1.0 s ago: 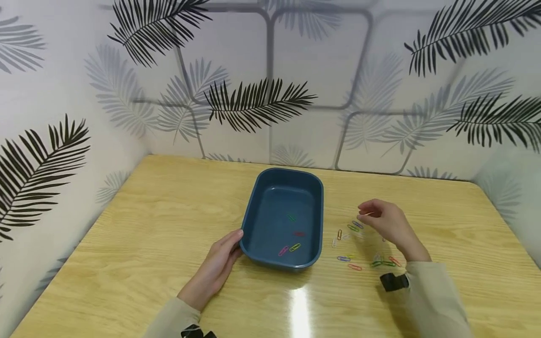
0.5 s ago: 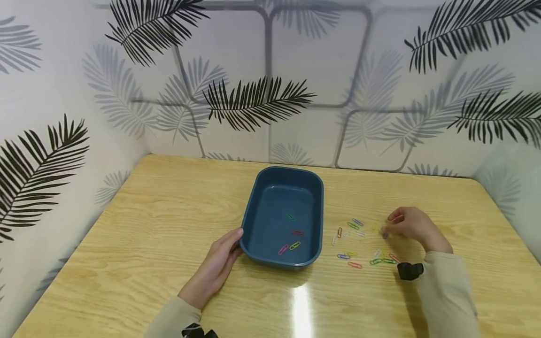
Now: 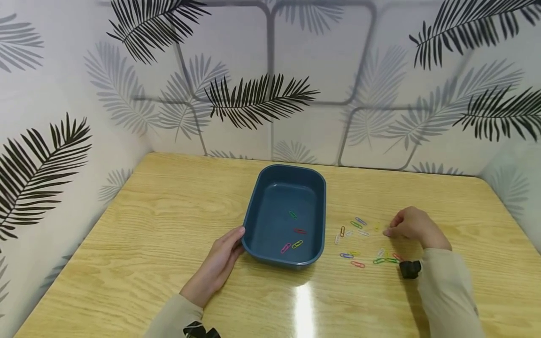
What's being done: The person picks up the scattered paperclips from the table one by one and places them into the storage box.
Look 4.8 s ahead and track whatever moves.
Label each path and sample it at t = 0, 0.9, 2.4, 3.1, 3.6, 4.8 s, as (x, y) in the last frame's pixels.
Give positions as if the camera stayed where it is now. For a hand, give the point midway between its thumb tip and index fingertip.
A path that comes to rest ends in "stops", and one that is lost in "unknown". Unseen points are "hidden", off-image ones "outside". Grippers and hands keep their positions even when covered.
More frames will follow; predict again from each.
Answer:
blue paperclip: (386, 233) (381, 224) (360, 216) (345, 214) (333, 217) (302, 238)
right hand: (381, 228) (373, 221) (354, 211) (340, 212) (330, 214) unknown

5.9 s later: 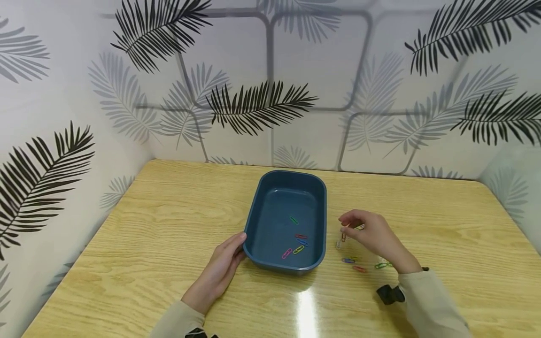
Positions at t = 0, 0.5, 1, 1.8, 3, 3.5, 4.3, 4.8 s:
yellow paperclip: hidden hidden (377, 235) (373, 233) (369, 227) (360, 225) (335, 234) (315, 243)
right hand: (337, 221) (365, 217) (369, 224) (369, 230) (363, 224) (354, 224) (331, 229) (313, 239)

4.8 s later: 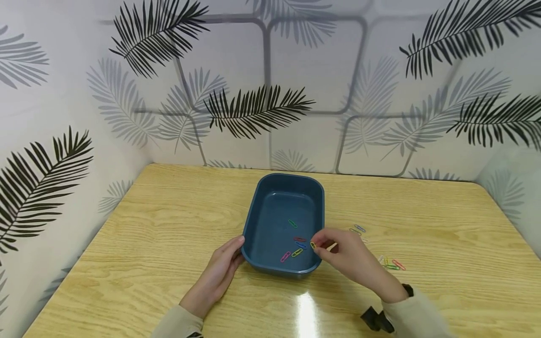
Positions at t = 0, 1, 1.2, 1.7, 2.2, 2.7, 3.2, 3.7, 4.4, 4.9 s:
yellow paperclip: (313, 245) (275, 253) stops
pink paperclip: (398, 265) (398, 265) (398, 265) (398, 265) (398, 265) (398, 265) hidden hidden hidden (385, 239)
green paperclip: (392, 268) (392, 268) (392, 268) (392, 268) (392, 268) (392, 268) hidden hidden (385, 254) (382, 252)
right hand: (311, 241) (309, 243) (311, 241) (337, 229) (377, 235) (387, 246) (384, 253) (382, 251) (377, 243) (375, 238)

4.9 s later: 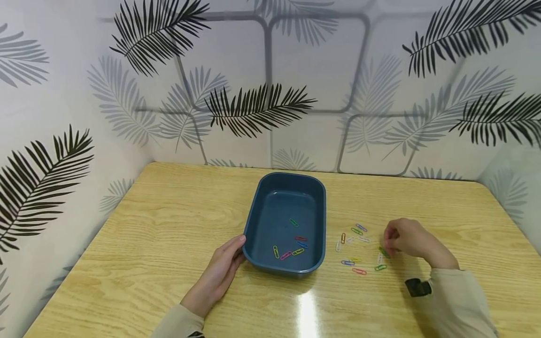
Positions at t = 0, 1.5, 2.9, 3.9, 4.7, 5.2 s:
pink paperclip: (386, 238) (345, 231) (316, 242) (309, 247) (290, 267) (290, 267)
right hand: (377, 238) (340, 222) (312, 235) (307, 239) (312, 238) (333, 231)

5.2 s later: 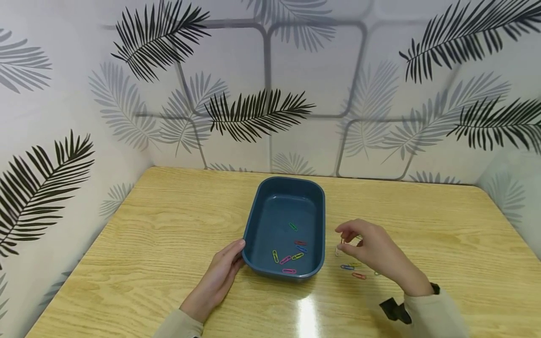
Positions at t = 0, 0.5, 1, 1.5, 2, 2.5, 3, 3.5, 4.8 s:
green paperclip: hidden hidden hidden hidden hidden (368, 244) (365, 242) (361, 242) (358, 237)
right hand: (332, 234) (357, 239) (366, 241) (365, 245) (364, 244) (359, 237) (358, 234) (356, 235) (353, 234)

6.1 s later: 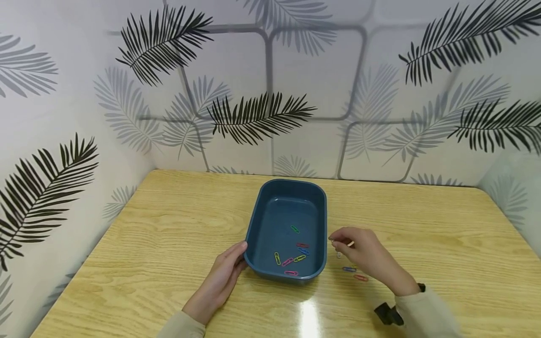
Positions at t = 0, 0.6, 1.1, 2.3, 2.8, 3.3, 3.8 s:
green paperclip: (330, 240) (321, 243) (318, 245) (308, 266) stops
right hand: (328, 236) (319, 240) (316, 242) (314, 244) (322, 237) (346, 239) (346, 255)

